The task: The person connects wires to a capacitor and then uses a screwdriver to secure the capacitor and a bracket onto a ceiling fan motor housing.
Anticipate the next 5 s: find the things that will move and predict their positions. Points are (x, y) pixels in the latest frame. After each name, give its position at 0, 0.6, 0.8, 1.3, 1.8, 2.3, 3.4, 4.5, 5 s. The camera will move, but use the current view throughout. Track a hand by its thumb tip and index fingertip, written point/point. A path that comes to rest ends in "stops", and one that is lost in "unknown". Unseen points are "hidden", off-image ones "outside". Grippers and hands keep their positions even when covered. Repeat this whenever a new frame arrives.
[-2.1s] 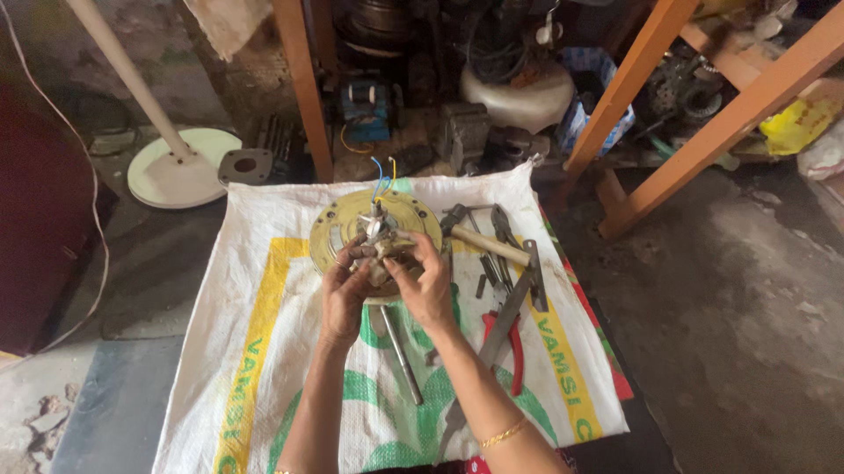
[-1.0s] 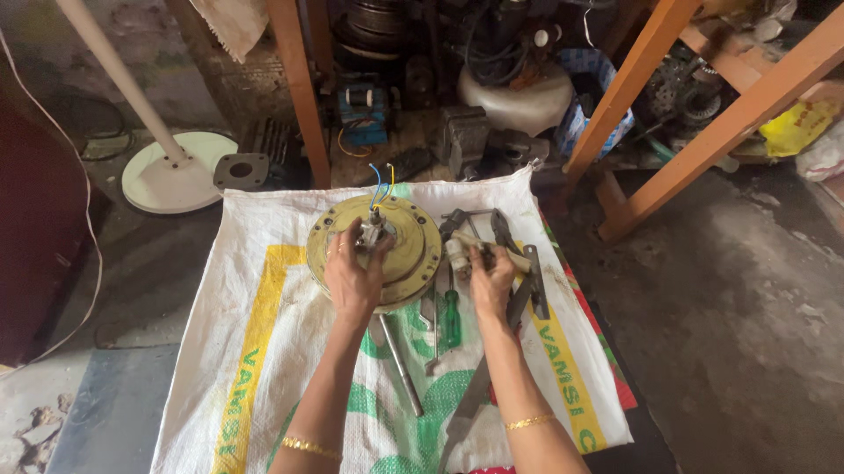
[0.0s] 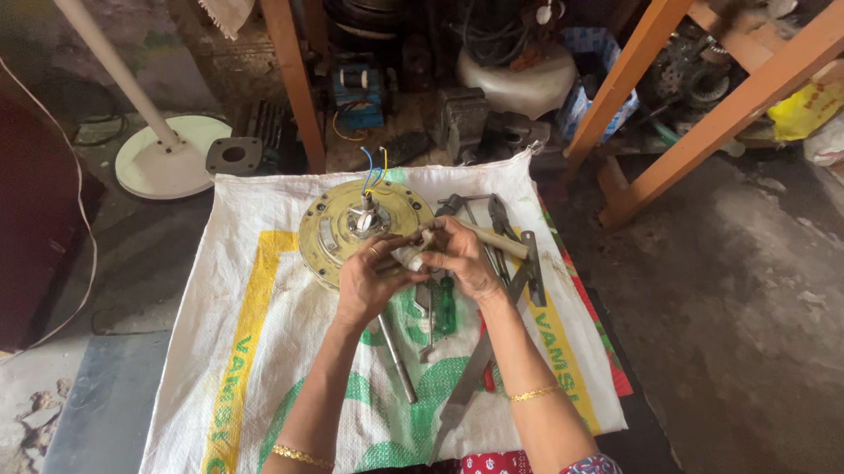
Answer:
white cylindrical capacitor with red wires: (410, 258) (397, 243) (395, 234) (391, 234) (394, 237) (385, 234) (393, 230) (356, 224) (346, 221)
left hand: (421, 278)/(409, 239) (401, 258)/(395, 229) (398, 249)/(390, 226) (386, 237)/(386, 230) (384, 239)/(386, 227) (375, 234)/(380, 231) (399, 247)/(387, 236) (344, 222)/(337, 202) (335, 217)/(328, 205)
right hand: (425, 258)/(425, 231) (459, 207)/(421, 228) (464, 206)/(421, 223) (404, 231)/(406, 217) (431, 177)/(435, 186) (461, 195)/(429, 192) (406, 210)/(398, 223) (383, 195)/(378, 196) (386, 218)/(396, 213)

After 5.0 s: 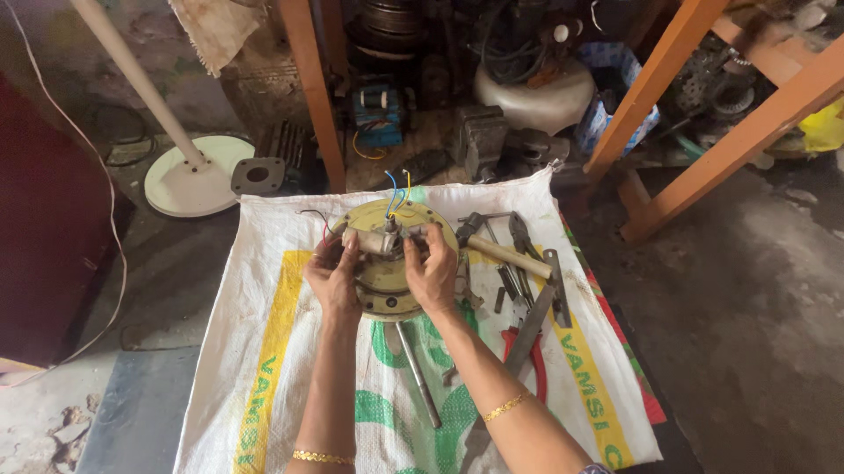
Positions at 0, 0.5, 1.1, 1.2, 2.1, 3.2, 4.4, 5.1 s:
white cylindrical capacitor with red wires: (365, 241) (367, 239) (365, 238) (366, 238) (379, 261) (391, 250) stops
left hand: (354, 237)/(348, 226) (354, 234)/(350, 228) (353, 238)/(345, 229) (355, 238)/(345, 228) (337, 256)/(378, 242) (378, 253)/(385, 229) (390, 266)/(376, 235) (391, 266)/(377, 238)
right hand: (406, 238)/(416, 233) (380, 260)/(397, 244) (383, 256)/(388, 246) (383, 256)/(388, 247) (395, 247)/(397, 244) (401, 242)/(403, 242) (396, 252)/(398, 240) (395, 254)/(397, 242)

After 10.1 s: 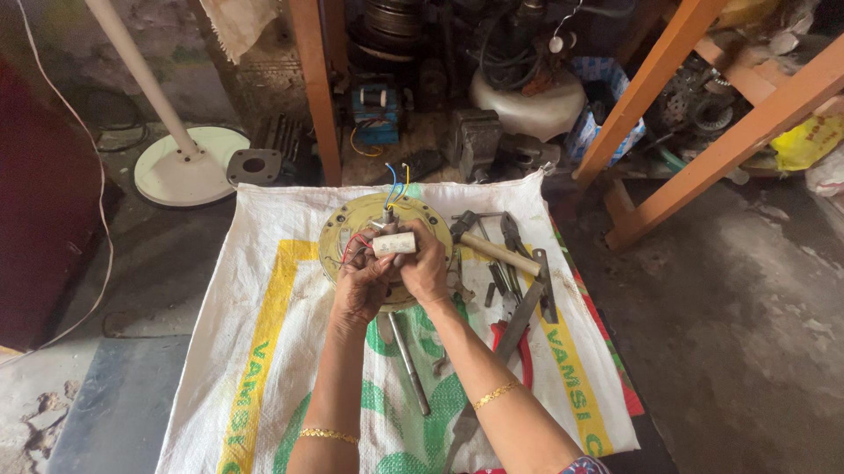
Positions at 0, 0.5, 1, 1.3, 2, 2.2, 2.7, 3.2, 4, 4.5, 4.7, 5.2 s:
white cylindrical capacitor with red wires: (394, 244) (394, 245) (395, 244) (395, 245) (396, 247) (397, 247) (373, 245) (362, 233) (367, 233) stops
left hand: (387, 259)/(375, 232) (386, 260)/(375, 232) (386, 261)/(374, 233) (385, 262)/(375, 233) (387, 263)/(374, 235) (387, 263)/(375, 235) (365, 257)/(351, 228) (354, 237)/(342, 221) (361, 235)/(351, 222) (365, 236)/(357, 221) stops
right hand: (399, 249)/(395, 233) (395, 252)/(393, 230) (397, 252)/(391, 238) (393, 253)/(392, 242) (392, 250)/(387, 238) stops

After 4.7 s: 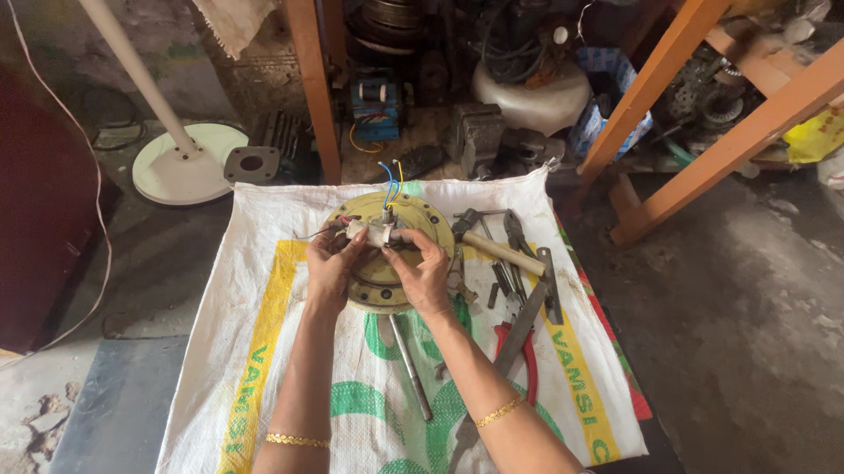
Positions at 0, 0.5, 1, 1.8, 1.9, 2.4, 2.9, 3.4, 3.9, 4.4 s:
white cylindrical capacitor with red wires: (367, 232) (369, 231) (370, 232) (369, 231) (371, 231) (375, 237) (381, 235) stops
left hand: (363, 234)/(353, 221) (367, 234)/(356, 220) (364, 232)/(355, 222) (359, 235)/(355, 227) (359, 234)/(358, 230) (350, 230)/(365, 233) (364, 231)/(363, 235) (364, 226)/(362, 231) (370, 228)/(373, 233) (370, 229)/(375, 233)
right hand: (384, 250)/(391, 237) (384, 251)/(393, 246) (384, 252)/(394, 248) (382, 253)/(393, 248) (385, 252)/(395, 250) (383, 246)/(397, 223) (394, 243)/(401, 223) (393, 242)/(401, 224) (397, 232)/(404, 222) (398, 233)/(402, 222)

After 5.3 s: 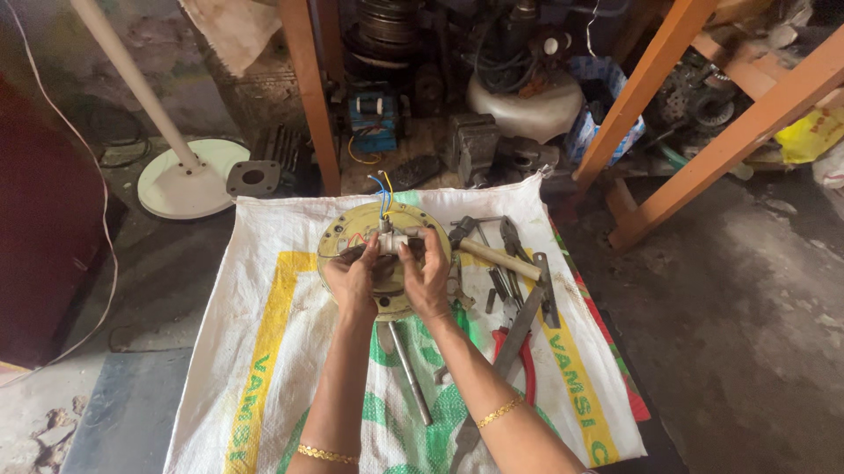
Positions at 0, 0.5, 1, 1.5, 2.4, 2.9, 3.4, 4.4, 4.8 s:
green-handled screwdriver: hidden hidden hidden hidden hidden hidden hidden (470, 307) (471, 279)
left hand: (375, 241)/(376, 238) (375, 239)/(379, 241) (374, 238)/(381, 244) (373, 237)/(380, 245) (374, 237)/(376, 245) (370, 235)/(374, 242) (367, 231)/(363, 235) (411, 254)/(363, 215) (402, 246)/(379, 222)
right hand: (400, 244)/(407, 230) (385, 251)/(390, 229) (388, 257)/(392, 229) (391, 258)/(389, 232) (379, 257)/(387, 234) (385, 255)/(392, 236) (391, 260)/(392, 248) (474, 328)/(500, 296) (489, 295)/(492, 283)

